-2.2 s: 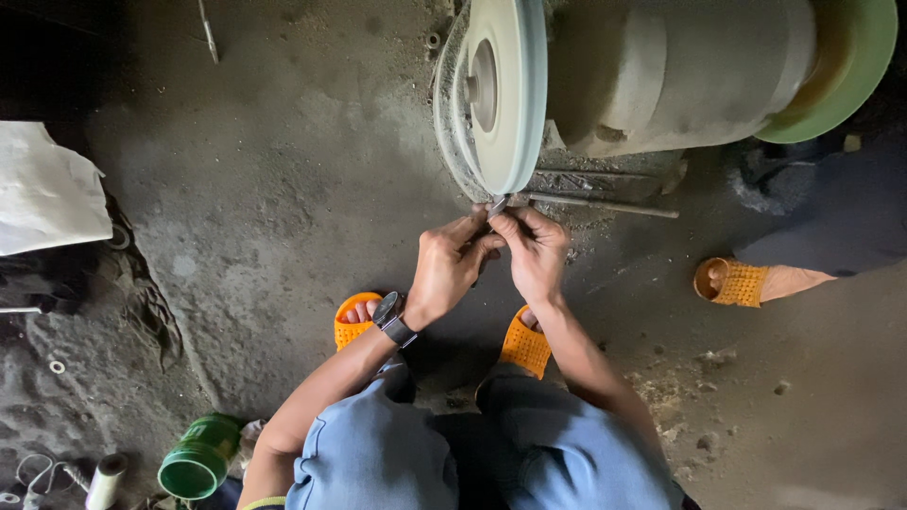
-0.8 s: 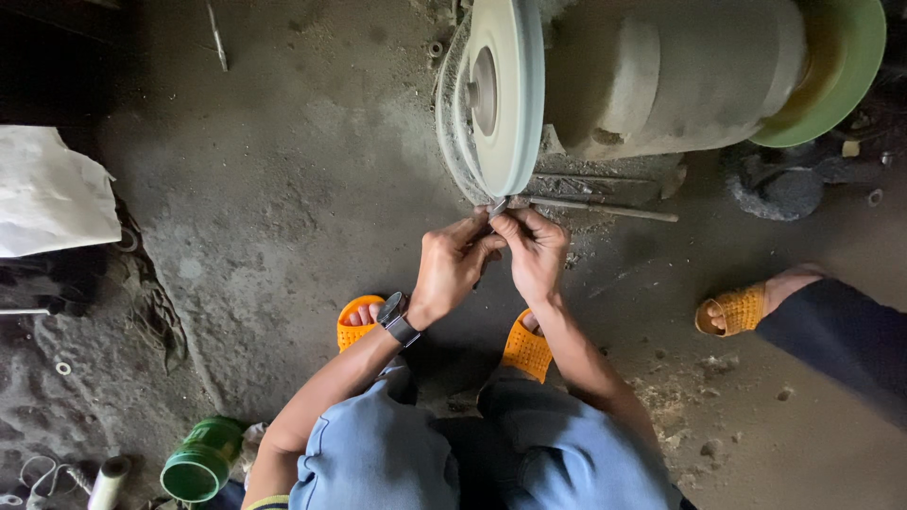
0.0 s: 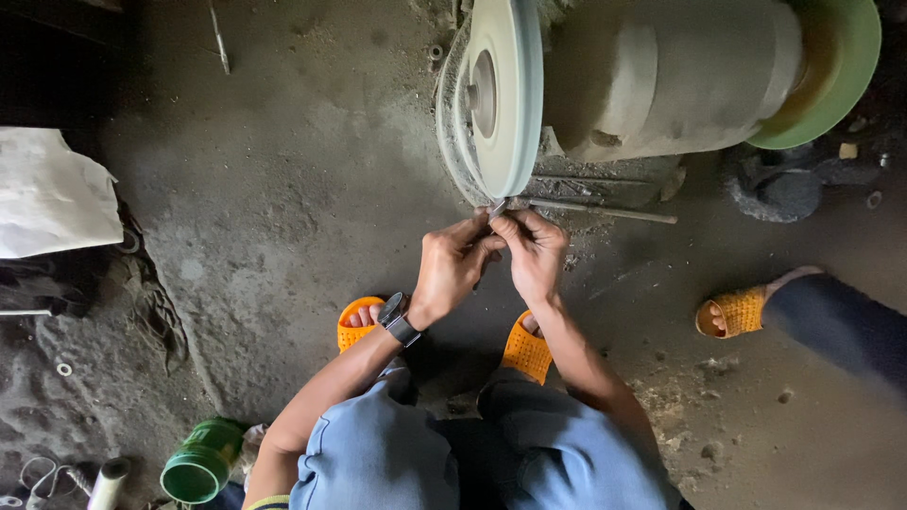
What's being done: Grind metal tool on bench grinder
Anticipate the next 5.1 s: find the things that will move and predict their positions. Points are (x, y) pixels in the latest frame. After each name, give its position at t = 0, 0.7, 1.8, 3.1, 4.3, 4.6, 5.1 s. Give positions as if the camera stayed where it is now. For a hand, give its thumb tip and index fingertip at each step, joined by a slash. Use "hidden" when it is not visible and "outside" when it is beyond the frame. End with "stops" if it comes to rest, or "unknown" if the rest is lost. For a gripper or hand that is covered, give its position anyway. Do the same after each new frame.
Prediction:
metal twist drill bit: (495, 214) (495, 213) (495, 213) (496, 213) (500, 216) (529, 291) (534, 305)
left hand: (504, 239)/(499, 231) (506, 237)/(499, 230) (504, 239)/(499, 221) (504, 237)/(497, 222) (509, 248)/(496, 233) (527, 323)/(507, 302) (538, 336)/(520, 313)
right hand: (487, 209)/(488, 224) (491, 210)/(491, 224) (492, 211)/(493, 227) (487, 210)/(487, 224) (498, 214)/(495, 239) (517, 266)/(512, 280) (530, 317)/(506, 293)

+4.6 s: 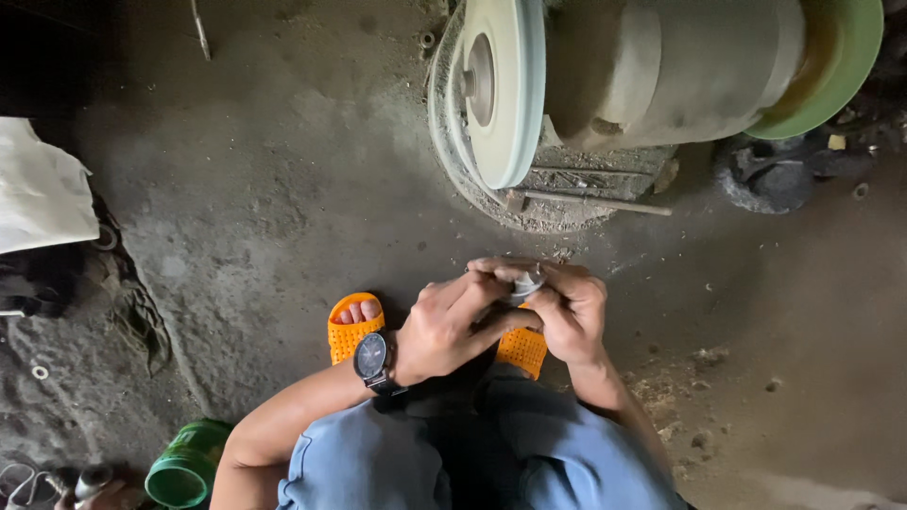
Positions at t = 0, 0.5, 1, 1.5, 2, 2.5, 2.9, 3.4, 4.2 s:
metal twist drill bit: (526, 286) (532, 301) (535, 330) (534, 341) (494, 210) stops
left hand: (524, 319)/(504, 298) (537, 332)/(518, 309) (533, 332)/(521, 317) (523, 329)/(524, 318) (499, 238)/(500, 225) (497, 236)/(499, 219) (497, 235)/(497, 217) (500, 232)/(499, 226) (499, 232)/(498, 229)
right hand: (515, 261)/(509, 275) (530, 313)/(503, 288) (536, 336)/(507, 306) (523, 343)/(510, 315) (482, 211)/(485, 225) (473, 204)/(477, 217) (479, 205)/(482, 219) stops

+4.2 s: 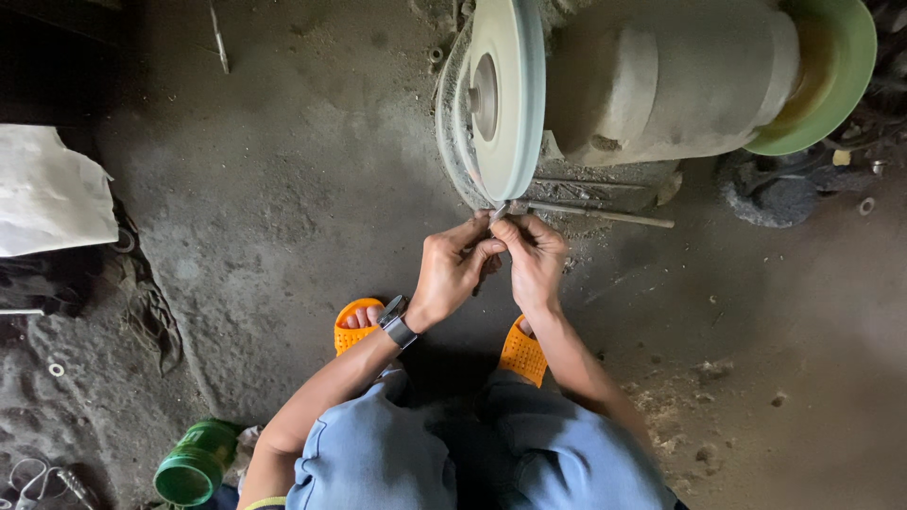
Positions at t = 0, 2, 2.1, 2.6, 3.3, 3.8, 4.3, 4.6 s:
metal twist drill bit: (497, 215) (662, 186) (846, 140) outside outside (566, 304) (579, 331) (582, 326)
right hand: (487, 214)/(487, 224) (686, 232)/(678, 233) (867, 187)/(850, 200) outside outside (577, 335)/(572, 349) (574, 348)/(573, 315) (585, 341)/(571, 324)

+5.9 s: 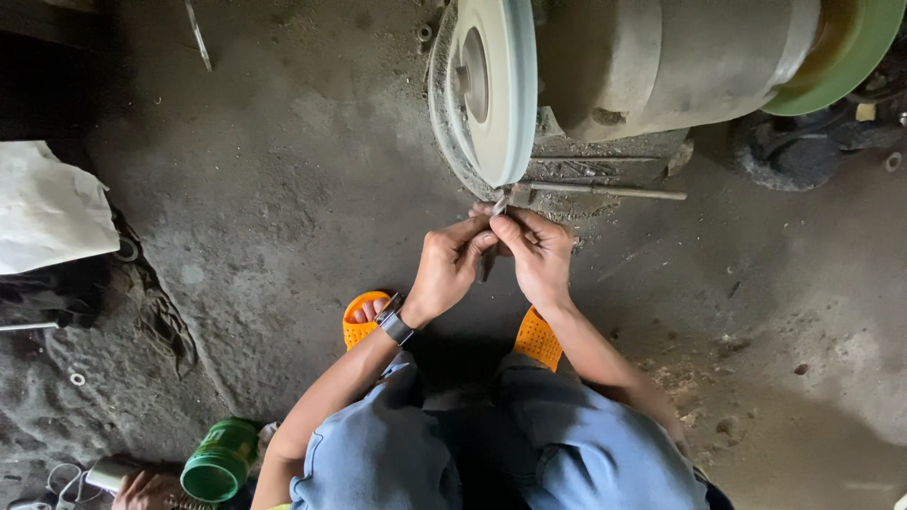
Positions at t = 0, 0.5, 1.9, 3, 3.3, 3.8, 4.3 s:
metal twist drill bit: (497, 211) (497, 208) (496, 203) (499, 201) (419, 232) (304, 332) (165, 453)
left hand: (497, 230)/(504, 230) (496, 225)/(503, 230) (496, 230)/(497, 211) (501, 225)/(502, 211) (412, 259)/(413, 259) unknown
right hand: (475, 210)/(474, 214) (476, 205)/(471, 209) (484, 204)/(477, 215) (485, 203)/(480, 207) (421, 228)/(411, 251) unknown

